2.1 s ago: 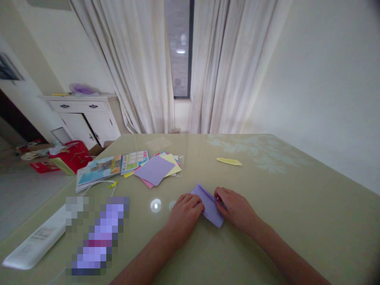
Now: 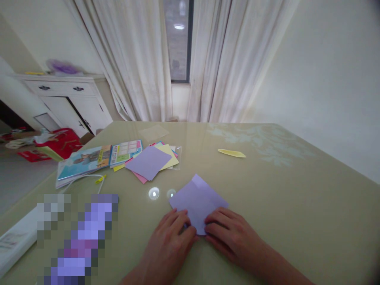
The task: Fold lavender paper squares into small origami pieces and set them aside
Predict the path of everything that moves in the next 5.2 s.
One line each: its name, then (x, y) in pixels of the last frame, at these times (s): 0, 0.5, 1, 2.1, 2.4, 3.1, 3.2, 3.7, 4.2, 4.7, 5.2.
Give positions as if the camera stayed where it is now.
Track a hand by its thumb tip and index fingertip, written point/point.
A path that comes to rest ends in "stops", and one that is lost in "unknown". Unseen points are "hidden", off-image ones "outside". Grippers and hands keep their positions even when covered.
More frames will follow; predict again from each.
left hand: (190, 232)/(195, 236) (191, 233)/(194, 235) (190, 232)/(190, 234) (186, 221)/(192, 218) (184, 217)/(188, 217) (180, 226)/(191, 223) (180, 227)/(192, 223) (181, 227)/(194, 227) (186, 222)/(192, 221) (159, 206)/(173, 196) (186, 226)/(188, 211)
right hand: (206, 234)/(205, 236) (213, 253)/(206, 243) (214, 249)/(204, 239) (215, 219)/(221, 228) (212, 215)/(219, 222) (216, 215)/(218, 219) (217, 213)/(217, 215) (190, 253)/(188, 223) (210, 283)/(220, 218) (203, 273)/(210, 223) (203, 250)/(197, 226)

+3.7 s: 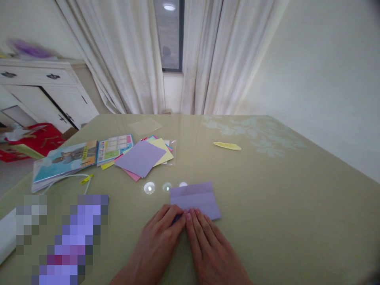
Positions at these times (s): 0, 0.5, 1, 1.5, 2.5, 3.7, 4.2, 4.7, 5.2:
left hand: (178, 223)/(191, 222) (183, 218)/(190, 216) (154, 203)/(169, 193) (183, 221)/(185, 206) (193, 225)/(193, 218) (189, 216)/(192, 220) (189, 219)/(192, 221) (187, 232)/(194, 227) (185, 237)/(199, 222)
right hand: (188, 247)/(185, 219) (209, 274)/(217, 212) (201, 265)/(207, 217) (201, 244)/(194, 220) (197, 240)/(196, 223) (200, 218)/(200, 220) (201, 218)/(201, 216) stops

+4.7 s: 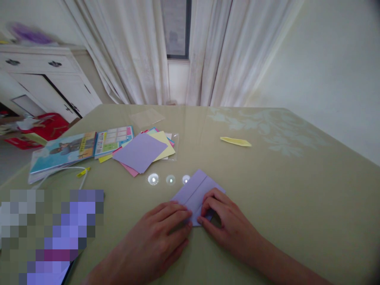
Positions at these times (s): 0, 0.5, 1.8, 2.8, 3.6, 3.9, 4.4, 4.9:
left hand: (187, 235)/(195, 230) (184, 239)/(200, 225) (186, 248)/(203, 225) (194, 231)/(206, 219) (196, 242)/(202, 231) (194, 242)/(204, 231) (196, 242)/(206, 229) (198, 241)/(206, 227)
right hand: (202, 219)/(202, 217) (202, 219)/(202, 217) (211, 246)/(204, 231) (211, 232)/(205, 218) (212, 226)/(214, 228) (212, 225)/(215, 227) (213, 227)/(212, 230) (220, 232)/(214, 232)

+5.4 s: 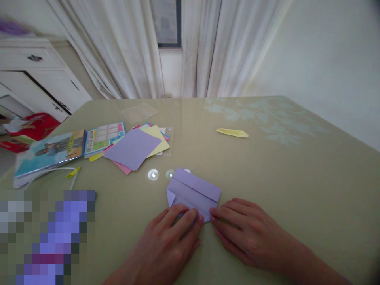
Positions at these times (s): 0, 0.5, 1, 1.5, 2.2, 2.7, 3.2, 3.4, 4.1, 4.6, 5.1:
left hand: (196, 235)/(204, 219) (195, 233)/(204, 219) (200, 238)/(207, 215) (203, 248)/(205, 220) (172, 226)/(187, 215) (156, 207)/(174, 200) (200, 233)/(206, 228) (197, 239)/(205, 229) (197, 240)/(203, 226) stops
right hand: (216, 226)/(211, 225) (216, 224)/(211, 222) (214, 249)/(210, 222) (216, 243)/(207, 220) (205, 236)/(193, 216) (210, 220)/(208, 221) (211, 221)/(210, 223) (211, 216)/(211, 220) (212, 215)/(212, 217) stops

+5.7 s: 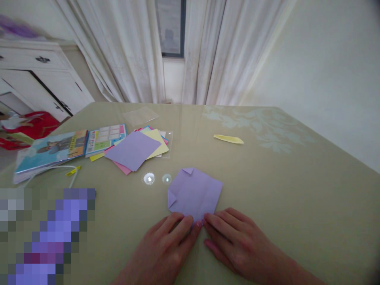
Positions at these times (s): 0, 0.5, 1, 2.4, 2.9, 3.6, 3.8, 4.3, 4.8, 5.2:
lavender origami paper square: (194, 196) (193, 197) (189, 201) (187, 201) stops
left hand: (185, 240)/(200, 226) (181, 241)/(201, 231) (153, 218)/(175, 204) (192, 226)/(191, 230) (193, 227)/(193, 229) (199, 241)/(202, 226) (200, 245)/(202, 228) (201, 246)/(203, 228) (200, 246)/(203, 228) (199, 253)/(204, 228)
right hand: (208, 236)/(202, 233) (208, 239)/(204, 226) (201, 257)/(193, 228) (208, 243)/(204, 223) (209, 243)/(205, 224) (203, 220)/(208, 220) (204, 220)/(207, 219) (216, 225)/(206, 225) (216, 230)/(203, 223) (218, 239)/(204, 224)

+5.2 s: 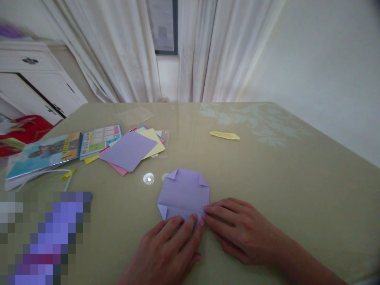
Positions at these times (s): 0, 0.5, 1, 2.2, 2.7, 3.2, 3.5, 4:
lavender origami paper square: (183, 199) (184, 198) (187, 199) (192, 188) (195, 190) (195, 192) (197, 190) (199, 192)
left hand: (198, 248)/(203, 223) (162, 223)/(172, 207) (169, 213)/(175, 213) (177, 180)/(176, 186) (178, 185)/(177, 179) (178, 185)/(178, 185) (180, 186)/(179, 190) (183, 188)/(182, 191)
right hand: (217, 233)/(202, 220) (210, 229)/(204, 220) (209, 220)/(207, 220) (205, 180)/(205, 183) (209, 183)/(210, 192) (211, 182)/(209, 179) (212, 179)/(212, 180) (211, 179)/(209, 179)

